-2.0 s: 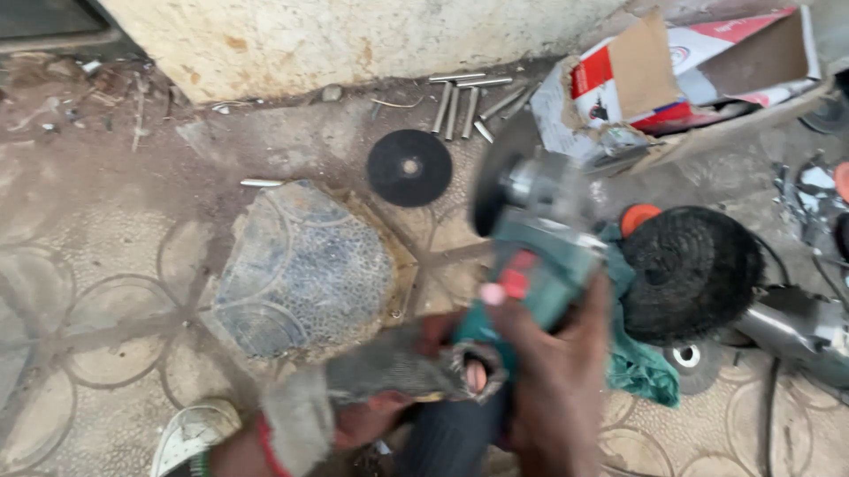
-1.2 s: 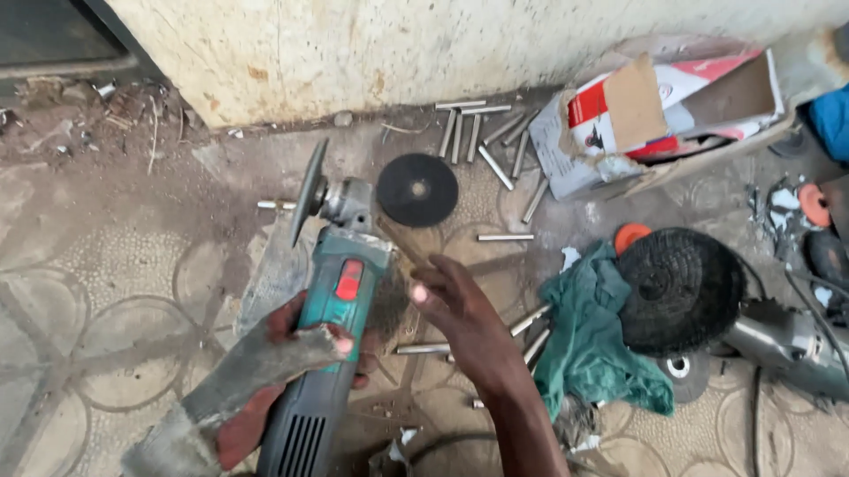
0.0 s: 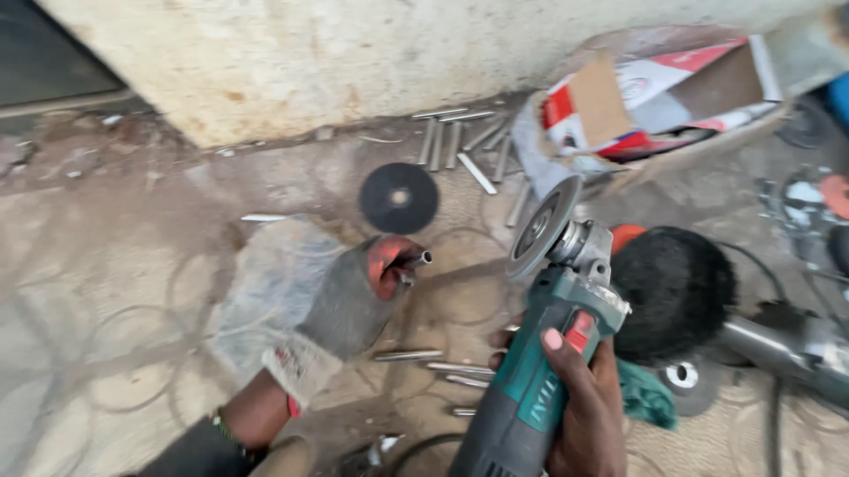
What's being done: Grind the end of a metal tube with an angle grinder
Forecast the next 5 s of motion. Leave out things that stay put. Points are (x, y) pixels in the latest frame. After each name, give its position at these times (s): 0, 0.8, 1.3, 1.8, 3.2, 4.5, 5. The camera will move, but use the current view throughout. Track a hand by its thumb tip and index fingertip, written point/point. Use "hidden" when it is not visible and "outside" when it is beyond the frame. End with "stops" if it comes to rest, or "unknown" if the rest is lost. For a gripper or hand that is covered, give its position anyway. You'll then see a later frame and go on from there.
teal angle grinder: (557, 338) (589, 347) (616, 353) (581, 360) (460, 387) (471, 392) (469, 392)
short steel tube: (414, 261) (371, 276) (448, 191) (456, 190) stops
short steel tube: (407, 355) (407, 355) (407, 355) hidden (379, 326) (389, 303) (376, 308)
left hand: (401, 277)/(427, 262) (349, 329)/(415, 255) (427, 221)/(421, 179) (394, 345)/(427, 323) (356, 334)/(383, 303) (386, 300)/(403, 299) (378, 303)/(379, 284)
right hand: (547, 339)/(553, 316) (534, 364)/(608, 304) (551, 374)/(636, 309) (522, 385)/(620, 301) (405, 419)/(494, 304) (426, 409)/(507, 296) (436, 414)/(509, 302)

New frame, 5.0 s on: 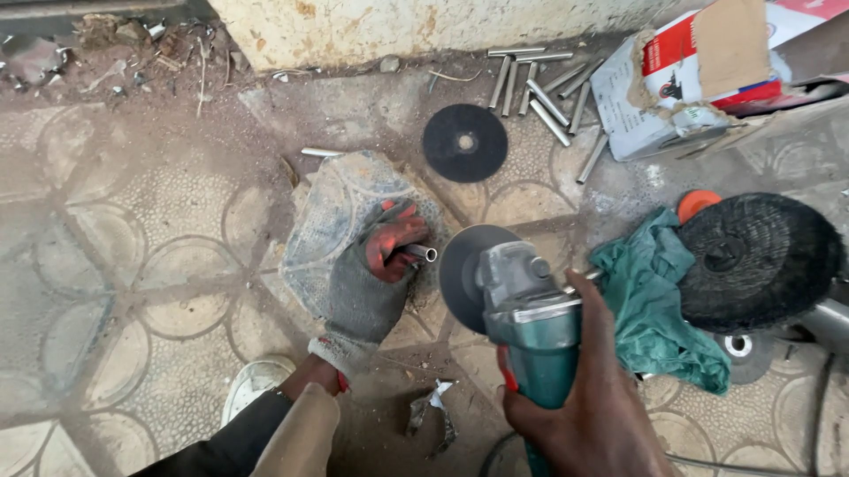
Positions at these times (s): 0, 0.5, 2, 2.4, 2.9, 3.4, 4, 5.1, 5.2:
teal angle grinder: (537, 344) (578, 353) (555, 344) (544, 347) (555, 337) (556, 330) (565, 155) (598, 222) (602, 220)
short steel tube: (418, 252) (435, 246) (436, 244) (436, 244) (432, 240) (426, 236) (398, 252) (413, 261) (413, 258)
left hand: (421, 246)/(424, 225) (426, 218)/(435, 261) (424, 253)/(420, 226) (416, 251)/(422, 253) (422, 234)/(430, 213) (421, 246)/(421, 241) (426, 242)/(417, 202) (443, 257)/(452, 241) (439, 255)/(449, 239)
right hand: (499, 365)/(592, 248) (530, 391)/(613, 276) (510, 382)/(579, 264) (515, 388)/(578, 272) (522, 386)/(581, 272) (528, 372)/(593, 252) (532, 209)/(579, 10) (557, 266)/(596, 112) (558, 268)/(595, 110)

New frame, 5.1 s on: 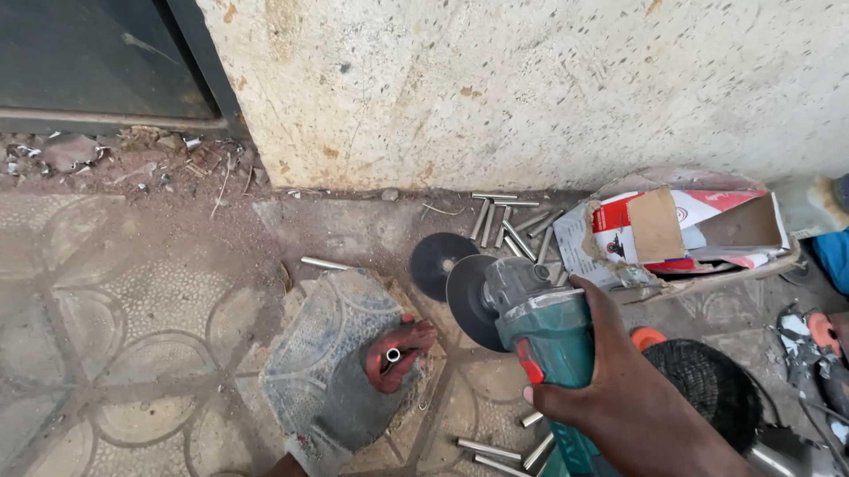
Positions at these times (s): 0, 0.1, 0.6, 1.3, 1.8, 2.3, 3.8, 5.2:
teal angle grinder: (554, 342) (557, 341) (560, 349) (555, 351) (529, 364) (518, 376) (518, 370) (515, 363)
short steel tube: (391, 356) (392, 354) (392, 359) (398, 368) (416, 330) (417, 325) (414, 317) hidden
left hand: (417, 354)/(428, 340) (415, 352)/(426, 338) (413, 356)/(428, 343) (417, 366)/(422, 323) (437, 325)/(447, 303) (425, 328)/(431, 297) (401, 321)/(432, 324) (423, 315)/(435, 306)
right hand: (525, 376)/(551, 259) (525, 377)/(551, 258) (541, 381)/(569, 269) (536, 379)/(569, 261) (502, 412)/(532, 284) (504, 419)/(527, 296) (504, 414)/(519, 300) (500, 400)/(526, 303)

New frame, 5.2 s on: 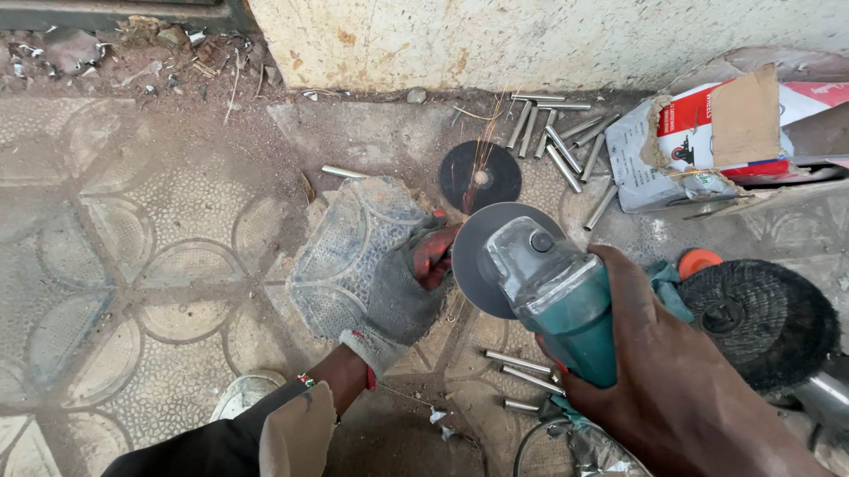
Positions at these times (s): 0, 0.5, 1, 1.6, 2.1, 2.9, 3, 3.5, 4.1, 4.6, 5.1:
teal angle grinder: (573, 321) (571, 321) (580, 324) (595, 326) (609, 316) (611, 290) (619, 288) (621, 297) (607, 305) (607, 306) (636, 297)
short steel tube: hidden hidden hidden (457, 250) (462, 250) (485, 276) (490, 279) (486, 276) (472, 274) (471, 275) (476, 253)
left hand: (458, 255)/(471, 246) (452, 260)/(464, 241) (448, 261)/(476, 230) (454, 256)/(472, 225) (463, 251)/(470, 224) (490, 305)/(500, 284) (488, 304)/(508, 281) (480, 304)/(484, 296) (489, 291)/(442, 302) (496, 283)/(445, 287) (464, 275)/(489, 239)
right hand: (553, 362)/(591, 250) (556, 365)/(585, 256) (563, 373)/(587, 256) (575, 374)/(599, 260) (579, 360)/(614, 256) (571, 337)/(619, 245) (575, 335)/(622, 248) (576, 345)/(635, 254) (560, 344)/(626, 246) (560, 340)/(629, 247) (586, 339)/(649, 250)

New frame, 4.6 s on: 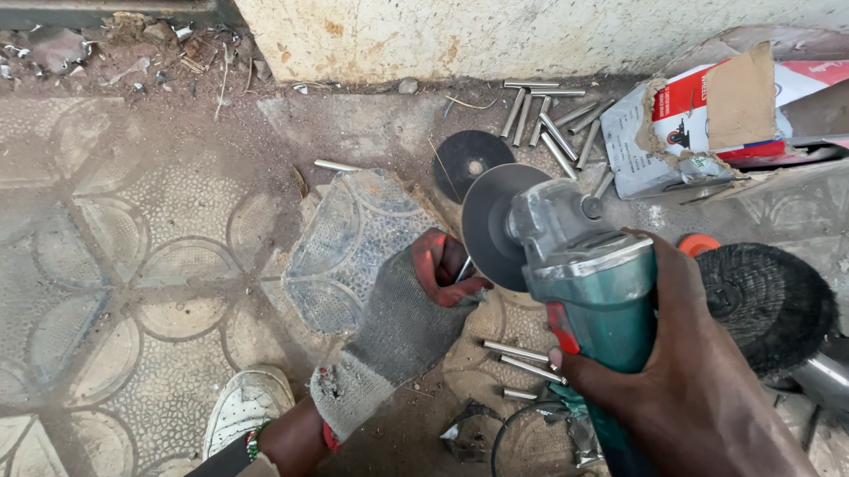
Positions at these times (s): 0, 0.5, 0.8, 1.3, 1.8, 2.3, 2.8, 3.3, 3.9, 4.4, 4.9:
teal angle grinder: (601, 298) (631, 288) (623, 292) (614, 298) (608, 304) (606, 303) (620, 306) (651, 298) (638, 296) (602, 297) (587, 293)
short steel tube: (464, 269) (469, 247) (479, 251) (472, 259) (454, 254) (451, 253) (459, 241) (443, 254) (424, 257) (448, 244) (449, 254)
left hand: (491, 276)/(438, 282) (456, 270)/(483, 232) (463, 283)/(504, 248) (475, 284)/(488, 255) (448, 277)/(485, 254) (483, 259)/(487, 255) (460, 266)/(454, 264) (446, 253)/(481, 216) (434, 261)/(450, 248) (446, 246)/(465, 227) (452, 254)/(468, 240)
right hand: (553, 334)/(623, 237) (580, 332)/(643, 240) (565, 329)/(634, 231) (569, 334)/(637, 234) (557, 334)/(633, 227) (560, 334)/(639, 227) (570, 340)/(650, 230) (592, 331)/(679, 217) (583, 339)/(656, 249) (560, 338)/(623, 240) (541, 334)/(599, 243)

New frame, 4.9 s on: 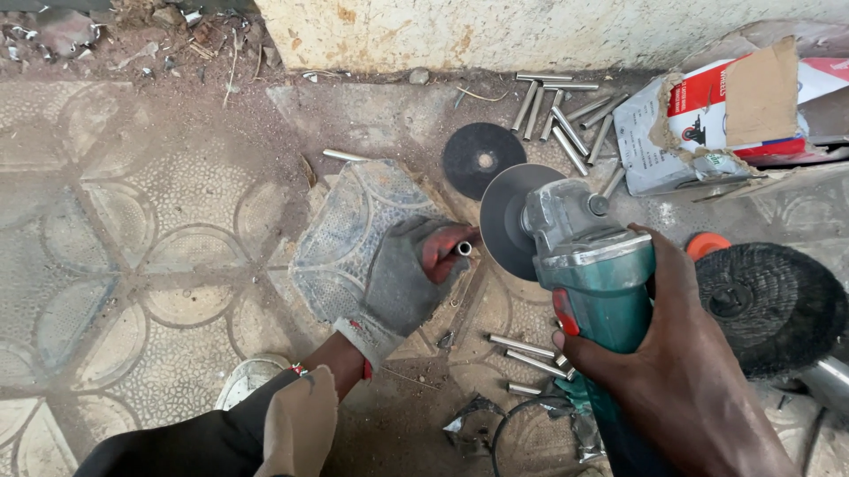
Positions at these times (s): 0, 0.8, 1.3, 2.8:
teal angle grinder: (604, 291) (587, 283) (585, 276) (590, 286)
right hand: (557, 332)/(617, 241) (553, 320)/(615, 224) (551, 313)/(598, 230) (562, 328)/(608, 231)

